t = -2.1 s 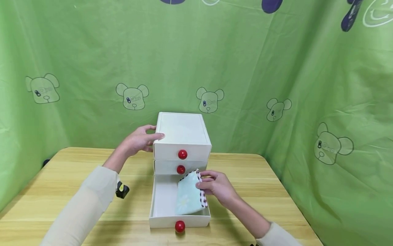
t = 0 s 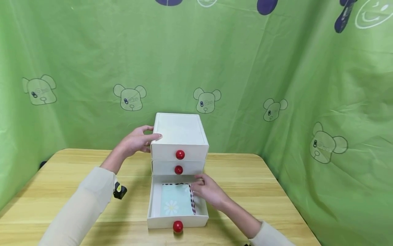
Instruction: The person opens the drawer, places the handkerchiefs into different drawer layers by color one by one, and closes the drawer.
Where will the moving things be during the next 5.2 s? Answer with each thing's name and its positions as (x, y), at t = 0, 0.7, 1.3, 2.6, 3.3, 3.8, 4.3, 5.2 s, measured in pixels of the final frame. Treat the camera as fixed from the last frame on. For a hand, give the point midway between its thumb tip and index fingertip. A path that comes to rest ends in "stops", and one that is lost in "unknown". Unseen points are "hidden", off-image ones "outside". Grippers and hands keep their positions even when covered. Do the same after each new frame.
light blue daisy handkerchief with checkered trim: (177, 200) (177, 191) (177, 191) (177, 191) (177, 191) (177, 191) hidden hidden
white drawer with red knob: (177, 208) (177, 208) (177, 208) (178, 203) (177, 197) (177, 191) (177, 184) (177, 181)
right hand: (202, 181) (190, 199) (193, 225) (185, 220) (184, 210) (184, 200) (185, 188) (184, 183)

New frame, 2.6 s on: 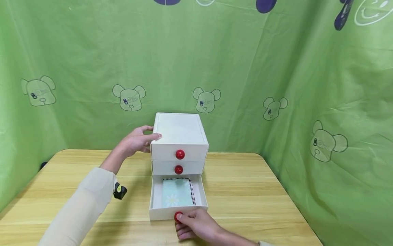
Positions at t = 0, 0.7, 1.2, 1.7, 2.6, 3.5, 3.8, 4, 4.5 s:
white drawer with red knob: (178, 202) (177, 197) (177, 191) (177, 183) (177, 180) stops
right hand: (186, 220) (184, 210) (185, 200) (185, 188) (184, 183) stops

